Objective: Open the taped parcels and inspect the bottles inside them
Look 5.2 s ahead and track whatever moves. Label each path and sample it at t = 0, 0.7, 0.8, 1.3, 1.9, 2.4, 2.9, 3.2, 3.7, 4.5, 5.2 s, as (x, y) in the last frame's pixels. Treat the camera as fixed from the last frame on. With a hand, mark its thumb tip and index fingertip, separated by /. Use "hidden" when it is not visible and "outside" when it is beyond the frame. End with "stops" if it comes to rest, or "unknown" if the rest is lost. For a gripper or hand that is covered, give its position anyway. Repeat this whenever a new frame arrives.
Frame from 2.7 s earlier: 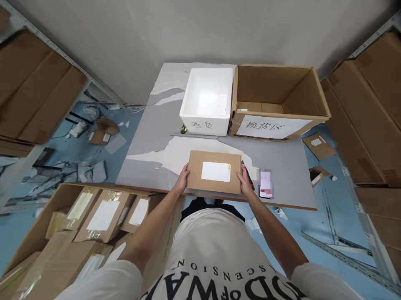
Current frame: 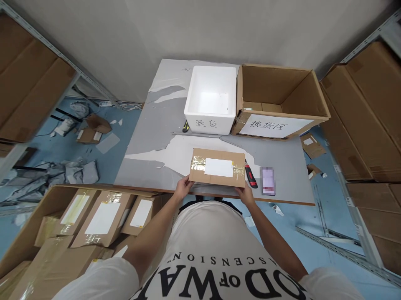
left hand: (196, 182)/(196, 175) (194, 163)/(194, 161) (195, 163)/(195, 160) (192, 169)/(192, 162) (193, 176)/(194, 170) (196, 164)/(194, 159) (194, 164)/(189, 157) (192, 177)/(192, 169) (193, 173)/(195, 168) (191, 163)/(191, 159) (193, 174)/(194, 168)
right hand: (235, 188)/(238, 178) (241, 165)/(239, 170) (241, 164)/(239, 169) (243, 169)/(239, 169) (239, 180)/(237, 174) (242, 162)/(240, 168) (246, 165)/(243, 166) (236, 186)/(240, 173) (238, 180)/(238, 173) (244, 163)/(240, 164) (238, 178)/(237, 173)

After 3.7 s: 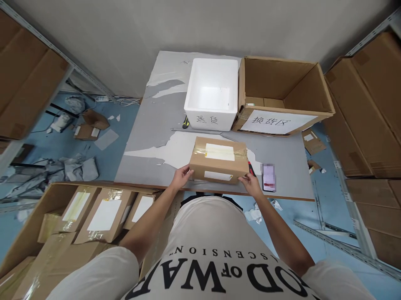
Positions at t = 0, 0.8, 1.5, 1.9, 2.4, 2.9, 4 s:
red and black utility knife: (252, 171) (252, 171) (252, 171) (252, 171) (251, 170) (250, 165) (180, 156)
left hand: (194, 170)/(195, 165) (192, 160)/(192, 155) (194, 171)/(194, 165) (193, 159)/(191, 154) (196, 164)/(188, 156) (195, 166)/(187, 159) (205, 176)/(203, 166)
right hand: (239, 177)/(239, 170) (245, 159)/(241, 160) (239, 174)/(238, 169) (241, 159)/(240, 165) (247, 161)/(244, 163) (248, 174)/(251, 170) (214, 160)/(200, 155)

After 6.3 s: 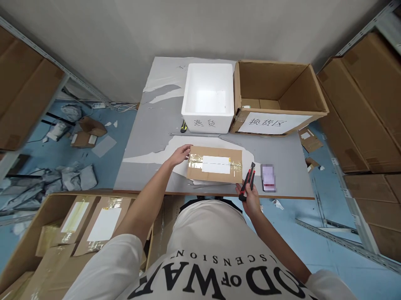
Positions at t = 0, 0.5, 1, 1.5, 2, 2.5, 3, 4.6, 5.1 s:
red and black utility knife: (247, 182) (249, 177) (252, 181) (256, 182) (258, 198) (266, 197) (247, 186) (251, 165) (243, 187)
left hand: (192, 149)/(194, 146) (190, 149)/(192, 145) (196, 151)/(192, 145) (196, 151)/(193, 146) (196, 151)/(194, 146) (197, 151)/(194, 146) (193, 149)/(195, 148) (202, 165)/(196, 155) (208, 138)/(209, 137)
right hand: (247, 183)/(246, 179) (247, 180)/(247, 178) (252, 181)/(252, 184) (256, 185)/(257, 187) (257, 198)/(256, 200) (263, 200)/(261, 201) (247, 187)/(245, 183) (250, 168)/(248, 167) (244, 187)/(241, 185)

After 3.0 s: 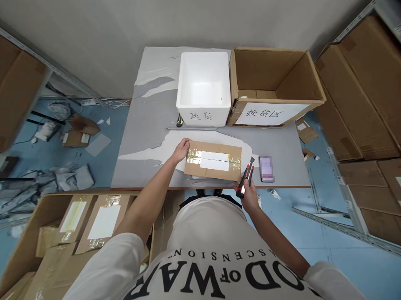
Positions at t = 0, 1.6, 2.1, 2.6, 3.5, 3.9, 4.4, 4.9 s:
small taped cardboard parcel: (213, 161) (217, 155) (217, 156) (214, 150) (212, 154) stops
red and black utility knife: (246, 178) (248, 151) (244, 175) (249, 146) (252, 130) (257, 153) (256, 155) (257, 160)
left hand: (190, 144)/(192, 143) (200, 159)/(194, 150) (205, 132)/(206, 130) (187, 146)/(186, 143) (192, 166)/(182, 153) (209, 170)/(201, 143) (209, 173)/(200, 145) (209, 174)/(200, 145)
right hand: (246, 178)/(244, 175) (248, 160)/(246, 159) (242, 179)/(240, 177) (249, 148)/(249, 148) (247, 141)/(246, 140) (251, 163)/(249, 156) (253, 164)/(250, 157) (258, 171)/(252, 164)

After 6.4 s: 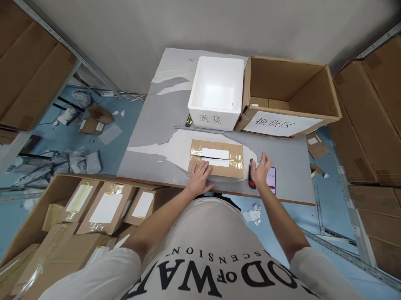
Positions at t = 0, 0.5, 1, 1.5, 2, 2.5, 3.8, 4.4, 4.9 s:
red and black utility knife: (252, 174) (243, 176) stops
left hand: (214, 185)/(212, 167) (212, 188)/(212, 167) (211, 189)/(213, 167) (214, 189)/(214, 167) (215, 191)/(214, 166) (210, 179)/(207, 158) (194, 171)/(196, 147) (198, 173)/(199, 149) (194, 170)/(200, 149)
right hand: (252, 162)/(262, 153) (229, 153)/(223, 147) (228, 144)/(226, 145) (198, 151)/(194, 144) (197, 140)/(198, 141) (227, 143)/(220, 136) (191, 165)/(193, 164) (238, 174)/(240, 170) (237, 184)/(235, 180)

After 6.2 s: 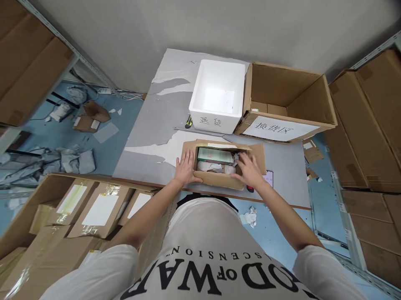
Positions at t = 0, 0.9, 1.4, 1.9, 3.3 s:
small taped cardboard parcel: (221, 164) (221, 165) (220, 164) (219, 161) (188, 136)
small green and white product box: (216, 156) (214, 156) (218, 158) (220, 159) (228, 171)
left hand: (201, 179)/(192, 152) (203, 181)/(192, 154) (203, 181)/(193, 155) (201, 175)/(201, 171) (212, 174)/(220, 170)
right hand: (232, 174)/(234, 159) (232, 164)/(232, 155) (221, 162)/(221, 153) (221, 163)/(219, 149) (226, 178)/(224, 168)

